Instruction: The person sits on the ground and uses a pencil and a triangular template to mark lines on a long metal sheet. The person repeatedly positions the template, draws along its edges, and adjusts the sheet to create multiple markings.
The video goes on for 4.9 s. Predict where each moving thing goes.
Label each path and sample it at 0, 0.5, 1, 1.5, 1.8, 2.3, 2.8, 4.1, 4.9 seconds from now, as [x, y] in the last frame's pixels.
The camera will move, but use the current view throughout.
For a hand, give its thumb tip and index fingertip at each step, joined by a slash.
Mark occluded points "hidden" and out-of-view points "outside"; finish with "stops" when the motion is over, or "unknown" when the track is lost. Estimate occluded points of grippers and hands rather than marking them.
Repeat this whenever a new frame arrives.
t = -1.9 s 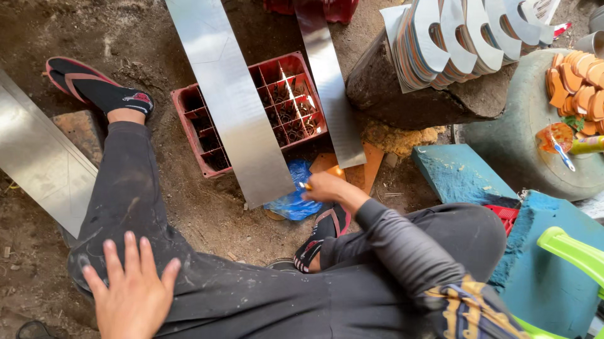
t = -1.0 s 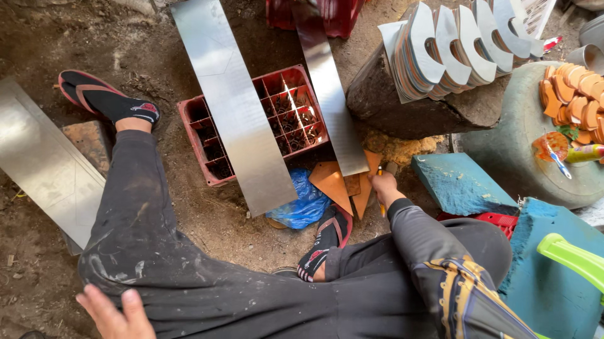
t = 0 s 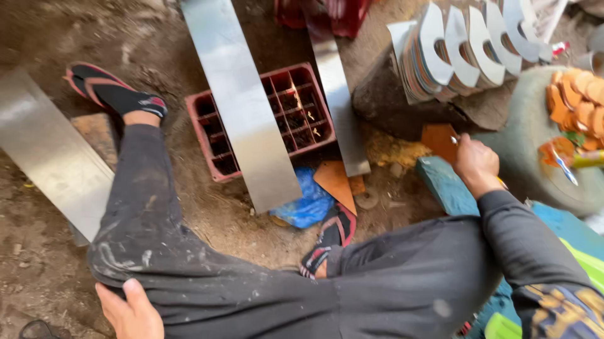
yellow pencil: [479, 164] [346, 207] [300, 185] [281, 174] [276, 175] stops
orange triangular template: [442, 142] [300, 223] [272, 189] [258, 181] [256, 179] [255, 178] stops
left hand: [133, 278]/[95, 278] [284, 212]/[291, 221] [265, 198]/[267, 196] [256, 199]/[251, 192] [255, 198]/[254, 190] [256, 201]/[246, 181] [256, 201]/[244, 179] [253, 200]/[241, 184] [252, 200]/[247, 187]
right hand: [450, 154]/[451, 151] [328, 218]/[315, 214] [291, 190]/[296, 182] [278, 182]/[281, 168] [274, 184]/[273, 166] [275, 182]/[270, 163] stops

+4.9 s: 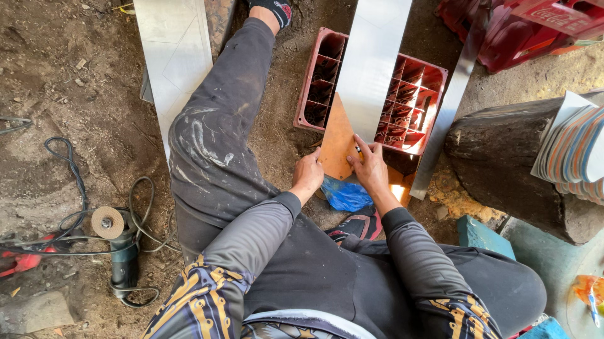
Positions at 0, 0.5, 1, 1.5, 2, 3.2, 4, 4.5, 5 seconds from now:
left hand: [318, 163]/[318, 147] [319, 163]/[318, 147] [320, 163]/[318, 147] [320, 163]/[318, 146] [326, 159]/[312, 131] [331, 158]/[336, 117] [329, 155]/[337, 117] unknown

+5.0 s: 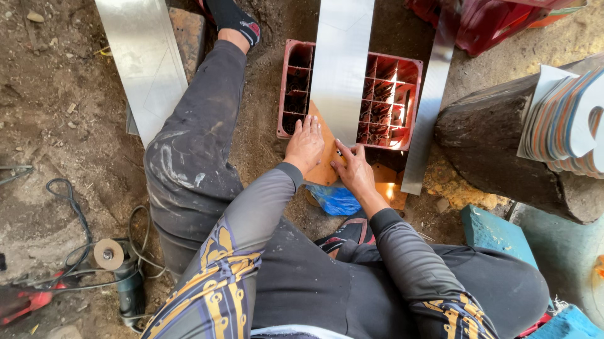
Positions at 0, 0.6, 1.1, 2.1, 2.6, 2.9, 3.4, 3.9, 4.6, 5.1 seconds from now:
yellow pencil: [340, 154] [339, 105] [331, 107] [364, 186] [333, 211] [335, 205] [332, 203] [302, 189] [345, 192] [332, 202]
orange triangular template: [324, 149] [324, 152] [325, 151] [325, 153] [324, 151] [325, 150] [324, 150] [321, 150] [314, 158] [303, 164]
long wide metal sheet: [341, 57] [341, 57] [341, 57] [341, 57] [341, 57] [341, 57] [341, 57] [341, 57] [341, 57] [344, 75]
left hand: [315, 157]/[317, 122] [315, 142]/[313, 128] [315, 144]/[314, 128] [312, 150]/[314, 128] [314, 143]/[314, 126] [314, 142]/[315, 126] [315, 142]/[315, 127] [313, 145]/[313, 125] [305, 173]/[291, 168] [295, 174]/[286, 166]
right hand: [334, 164]/[338, 141] [341, 98]/[335, 100] [330, 105]/[330, 107] [361, 186]/[364, 185] [328, 211]/[333, 208] [330, 206]/[335, 203] [328, 206]/[334, 204] [304, 207]/[302, 202] [339, 189]/[338, 190] [328, 202]/[330, 203]

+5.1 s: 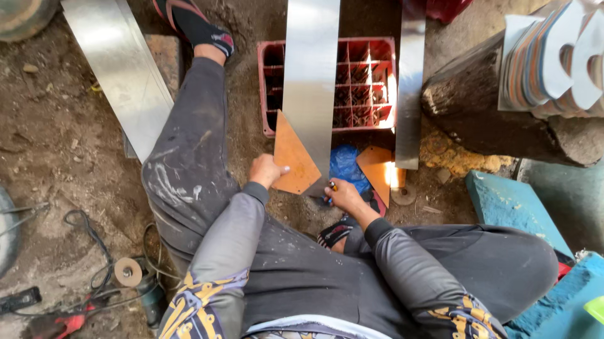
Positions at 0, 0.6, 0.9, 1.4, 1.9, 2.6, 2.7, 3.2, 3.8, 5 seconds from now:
yellow pencil: [330, 190] [355, 177] [349, 167] [334, 151] [331, 154] [332, 154] [330, 154] stops
orange triangular template: [293, 160] [319, 134] [321, 118] [314, 122] [308, 124] stops
left hand: [288, 170]/[279, 165] [298, 141]/[311, 132] [295, 145]/[289, 117] [314, 157]/[306, 128] [315, 159]/[307, 127] unknown
right hand: [326, 191]/[328, 192] [341, 146]/[335, 155] [336, 140]/[333, 143] [325, 148]/[331, 149] [321, 150]/[328, 152] stops

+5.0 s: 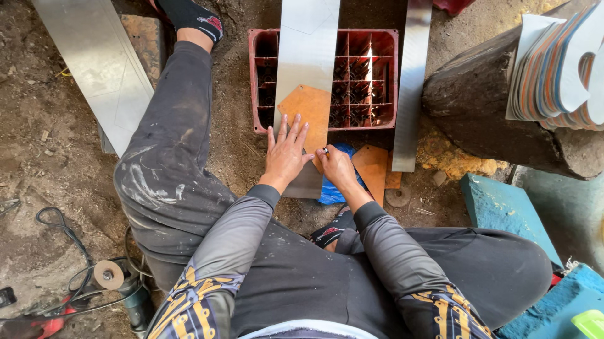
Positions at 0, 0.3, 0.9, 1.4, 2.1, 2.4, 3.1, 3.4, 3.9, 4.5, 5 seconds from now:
yellow pencil: [326, 153] [326, 152] [326, 153] [326, 153] [327, 151] [353, 126] [288, 75] [286, 78] [310, 62] [332, 74] [338, 146]
orange triangular template: [308, 119] [308, 118] [307, 118] [307, 118] [305, 117] [305, 119] [305, 120] [304, 121] [308, 119] [307, 117] [320, 137]
left hand: [312, 158]/[306, 123] [313, 157]/[306, 124] [312, 158]/[305, 124] [313, 156]/[303, 119] [314, 147]/[307, 112] [303, 136]/[305, 112] [307, 133]/[306, 112] [307, 133]/[306, 112] [307, 133]/[307, 112] [306, 134]/[306, 112] [313, 157]/[314, 132]
right hand: [318, 150]/[325, 155] [318, 150]/[324, 155] [318, 151]/[325, 154] [318, 150]/[325, 158] [319, 150]/[324, 157] [362, 98]/[349, 98] [280, 71]/[289, 78] [280, 74]/[288, 80] [305, 58]/[313, 61] [325, 68]/[330, 74] [332, 146]/[337, 152]

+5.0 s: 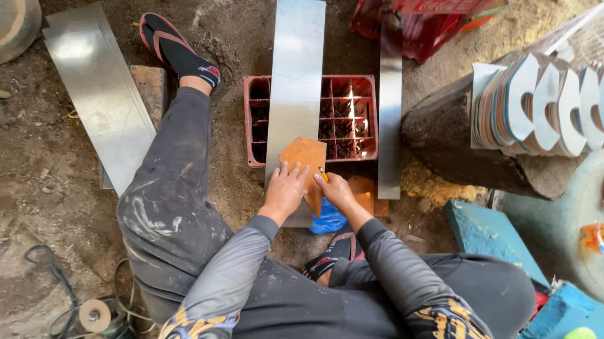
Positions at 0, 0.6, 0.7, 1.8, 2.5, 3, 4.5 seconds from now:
yellow pencil: [324, 175] [394, 177] [405, 184] [393, 164] [373, 222] [387, 245] [380, 240]
orange triangular template: [307, 168] [378, 147] [387, 153] [369, 144] [361, 142] stops
orange triangular template: [363, 193] [363, 193] [363, 193] [363, 193] [358, 203] [357, 202] [334, 218]
long wide metal sheet: [295, 108] [291, 117] [290, 126] [290, 135] stops
small orange rectangular strip: [381, 206] [381, 206] [381, 206] [381, 206] [381, 206] hidden [362, 219]
left hand: [301, 186]/[301, 163] [272, 195]/[265, 197] [272, 203]/[266, 207] [281, 209]/[274, 199] [271, 200]/[262, 198] [272, 199]/[267, 200] [268, 197]/[262, 193]
right hand: [318, 175]/[323, 181] [390, 160]/[387, 164] [401, 165]/[399, 169] [383, 153]/[382, 156] [361, 222]/[373, 226] [370, 220]/[368, 224] [371, 212]/[369, 220]

